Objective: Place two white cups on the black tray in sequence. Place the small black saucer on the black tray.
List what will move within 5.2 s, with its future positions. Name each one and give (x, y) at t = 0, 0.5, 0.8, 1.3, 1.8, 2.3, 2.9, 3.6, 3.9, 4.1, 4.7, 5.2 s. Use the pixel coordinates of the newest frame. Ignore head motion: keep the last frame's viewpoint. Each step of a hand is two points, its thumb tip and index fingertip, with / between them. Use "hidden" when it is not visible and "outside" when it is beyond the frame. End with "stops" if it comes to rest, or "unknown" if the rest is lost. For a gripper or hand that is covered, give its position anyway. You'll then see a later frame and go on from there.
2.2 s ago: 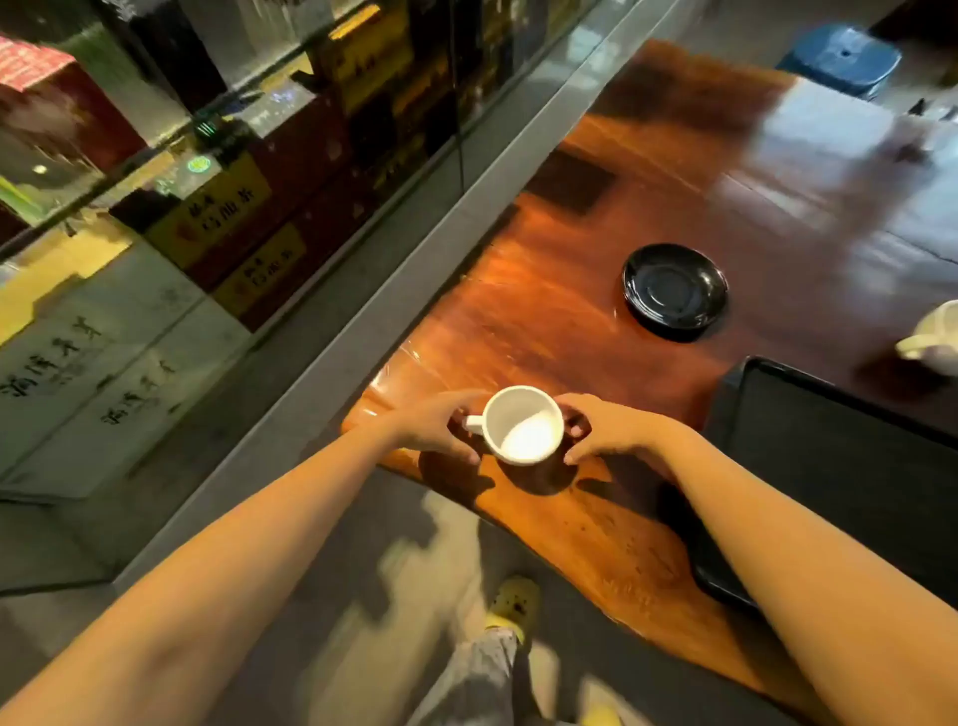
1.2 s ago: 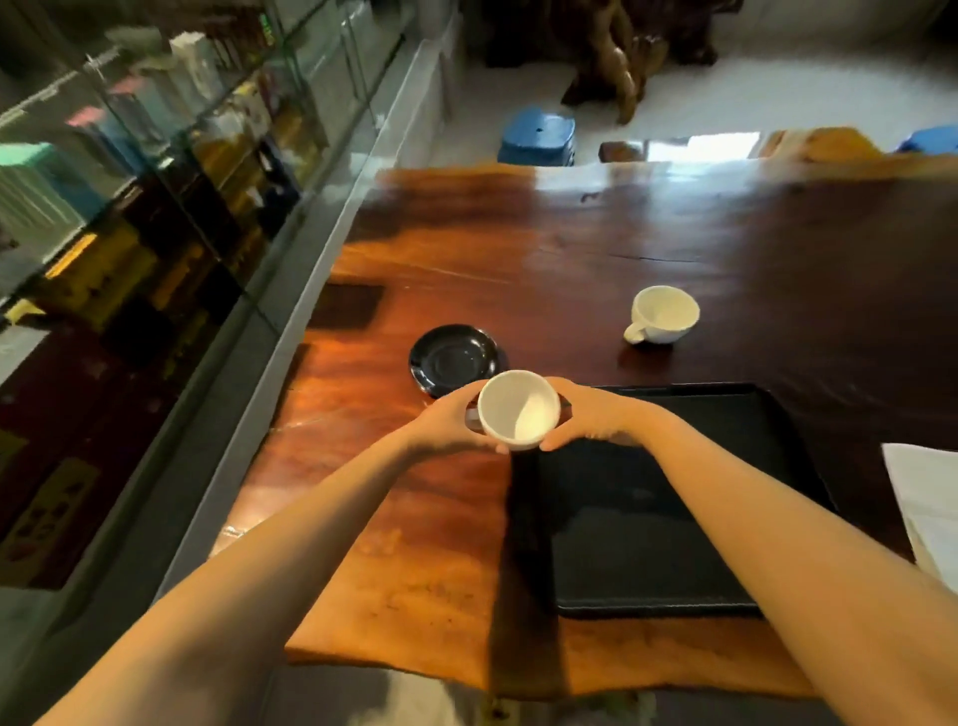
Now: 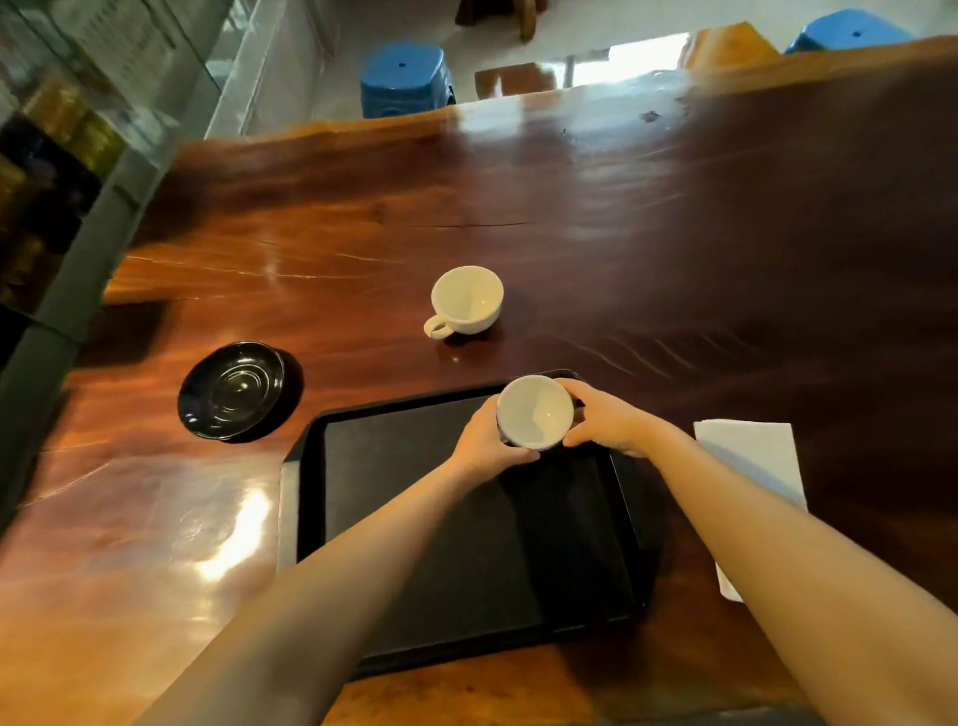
white cup: (467, 301) (467, 301) (467, 301) (467, 301) (470, 301) (461, 292) (404, 345) (373, 461) (371, 462) stops
left hand: (541, 454)/(519, 395) (514, 446)/(499, 394) (446, 375)/(442, 358) (438, 342)/(429, 323) (457, 333)/(447, 293) (449, 331)/(446, 290) (398, 388)/(386, 333) (362, 509)/(349, 442) (351, 513)/(349, 451) (326, 501)/(316, 450) (210, 453)/(214, 426) (159, 413)/(175, 400)
right hand: (564, 448)/(542, 389) (582, 421)/(558, 378) (572, 367)/(552, 341) (506, 333)/(500, 296) (489, 329)/(479, 287) (482, 323)/(460, 280) (432, 381)/(393, 330) (404, 494)/(371, 439) (411, 487)/(386, 442) (418, 465)/(408, 412) (319, 408)/(315, 368) (252, 384)/(261, 359)

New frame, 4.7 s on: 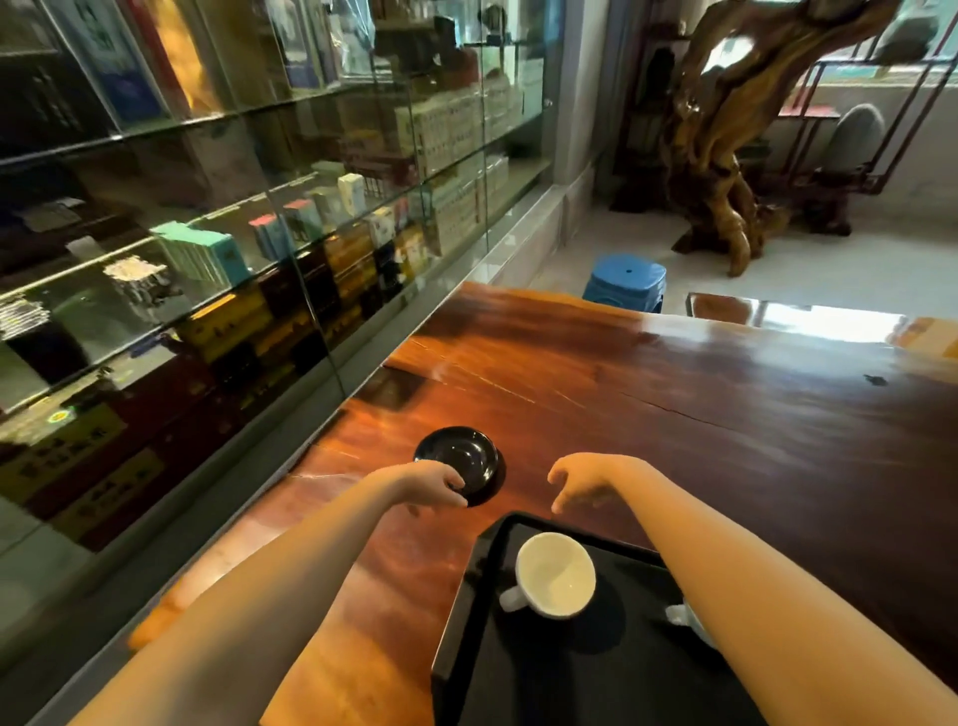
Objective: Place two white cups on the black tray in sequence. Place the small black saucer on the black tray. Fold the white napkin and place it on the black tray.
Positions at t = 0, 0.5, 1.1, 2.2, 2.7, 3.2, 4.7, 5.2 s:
small black saucer: (458, 457) (458, 457) (456, 462) (591, 517) (736, 705) outside stops
left hand: (466, 501)/(463, 482) (419, 455)/(424, 451) (423, 455)/(421, 455) (539, 508)/(546, 490) (669, 686)/(669, 653) outside/(649, 698) outside outside
right hand: (551, 506)/(548, 474) (488, 464)/(493, 448) (491, 469)/(497, 453) (650, 547)/(646, 503) outside/(803, 687) outside outside outside

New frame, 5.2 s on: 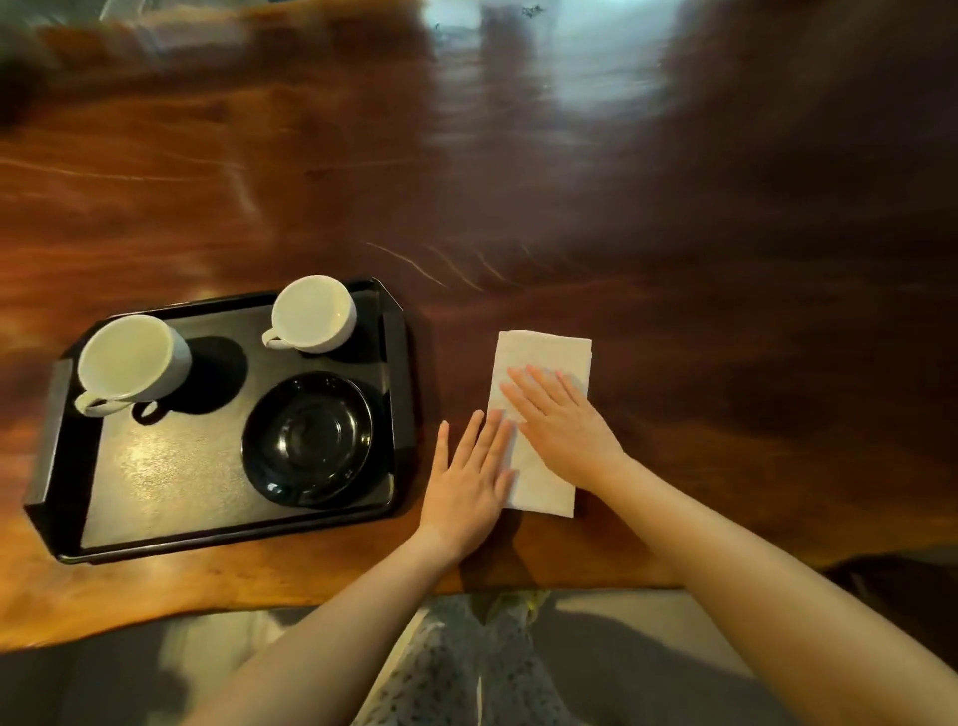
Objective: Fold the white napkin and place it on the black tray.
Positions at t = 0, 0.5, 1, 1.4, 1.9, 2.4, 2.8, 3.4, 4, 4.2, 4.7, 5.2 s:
white napkin: (539, 424) (539, 424) (544, 405) (555, 385) (553, 387) (561, 389) (574, 394) (578, 391) (565, 396) (566, 394) (568, 397) (571, 378)
left hand: (514, 467)/(505, 419) (527, 508)/(519, 428) (519, 482)/(532, 439) (531, 364)/(520, 353) (536, 375)/(538, 336) (533, 368)/(526, 329) (549, 381)/(532, 360) (555, 377)/(548, 335) (563, 350)/(549, 359) (547, 346)/(532, 350) (554, 332)/(550, 339) (535, 348)/(544, 372)
right hand: (521, 425)/(509, 380) (530, 473)/(528, 406) (569, 456)/(553, 429) (586, 383)/(589, 405) (566, 379)/(577, 334) (582, 395)/(586, 346) (598, 377)/(615, 325) (597, 422)/(613, 370) (583, 389)/(606, 372) (580, 385)/(595, 383) (595, 365)/(592, 363) (616, 374)/(604, 382)

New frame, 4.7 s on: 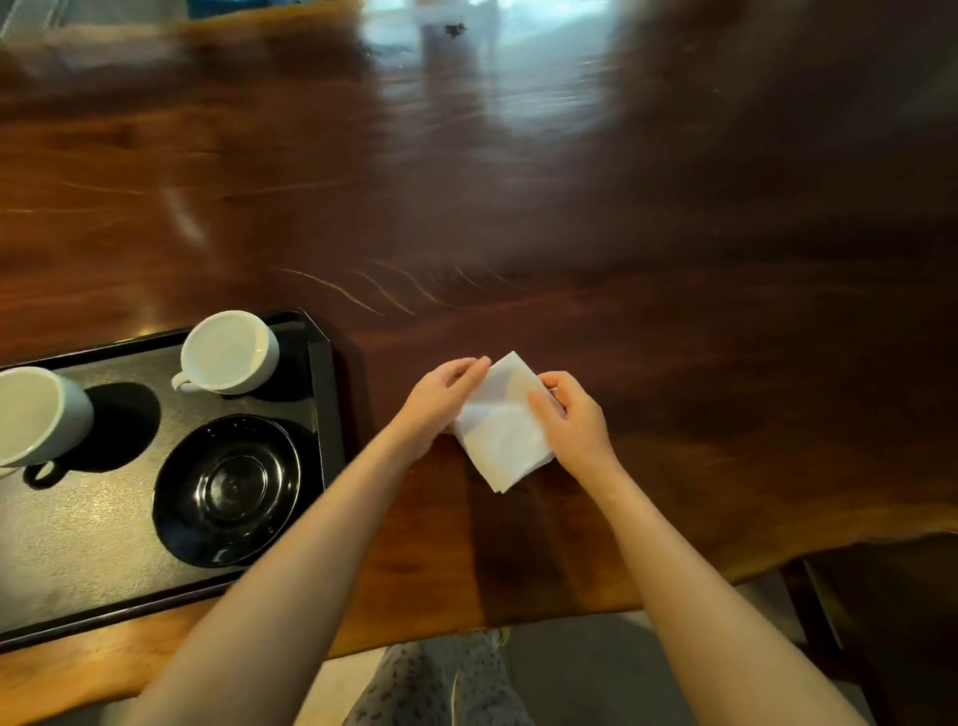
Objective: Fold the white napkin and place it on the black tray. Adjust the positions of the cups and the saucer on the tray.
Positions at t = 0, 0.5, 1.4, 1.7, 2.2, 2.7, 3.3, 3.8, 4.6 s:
white cup: (40, 416) (40, 416) (40, 416) (40, 416) (40, 416) (40, 416) (36, 411) (58, 391) (25, 391)
white napkin: (506, 422) (509, 401) (242, 387) (15, 472) (15, 563) (22, 554) (9, 554) stops
left hand: (486, 356)/(486, 361) (469, 373)/(481, 397) (193, 344)/(212, 359) outside outside (40, 570)/(3, 532) outside (15, 413)/(18, 361) outside
right hand: (531, 387)/(527, 385) (554, 394)/(543, 402) (320, 299)/(318, 353) (125, 371)/(170, 394) (115, 496)/(147, 511) (102, 523)/(134, 485) (38, 461)/(68, 377) (36, 444)/(95, 368) (106, 420)/(132, 343)

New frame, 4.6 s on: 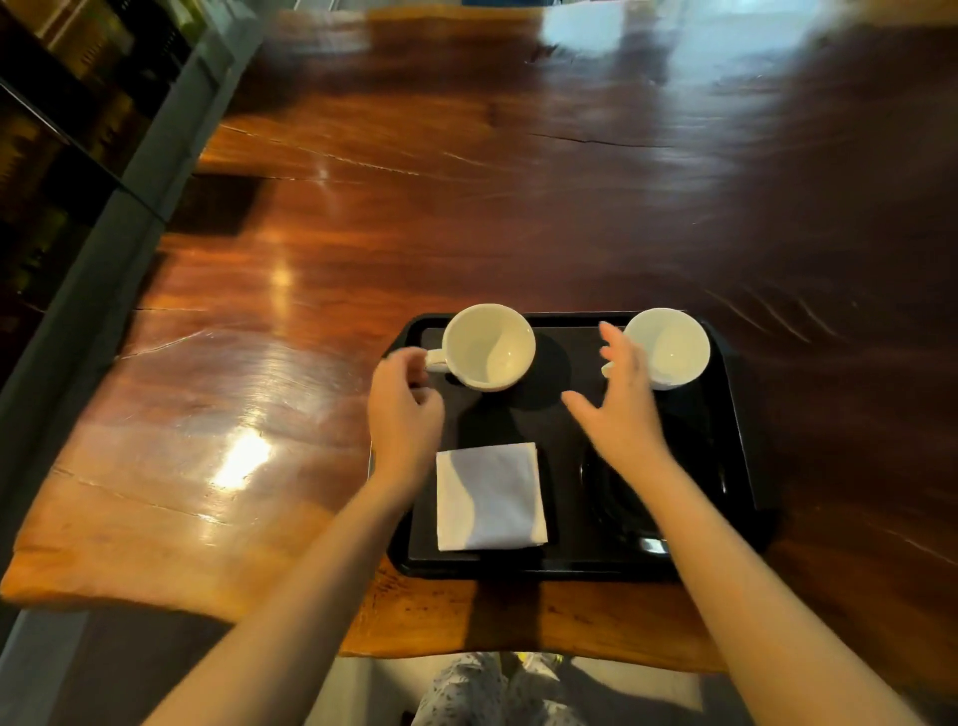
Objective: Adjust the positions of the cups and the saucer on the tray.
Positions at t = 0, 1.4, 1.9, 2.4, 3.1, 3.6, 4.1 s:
small black saucer: (629, 501) (645, 481) (647, 476) (654, 479) (654, 479) (642, 475) (644, 478)
white napkin: (489, 497) (489, 497) (489, 497) (492, 492) (492, 475) stops
left hand: (419, 393)/(427, 352) (576, 458)/(573, 437) (576, 456)/(582, 433) (487, 520)/(458, 469) (498, 494)/(482, 441) (600, 495)/(574, 441) (595, 489)/(580, 436)
right hand: (564, 392)/(603, 326) (703, 429)/(693, 415) (696, 431)/(694, 410) (519, 548)/(521, 487) (521, 510)/(531, 455) (657, 488)/(700, 446) (648, 494)/(679, 447)

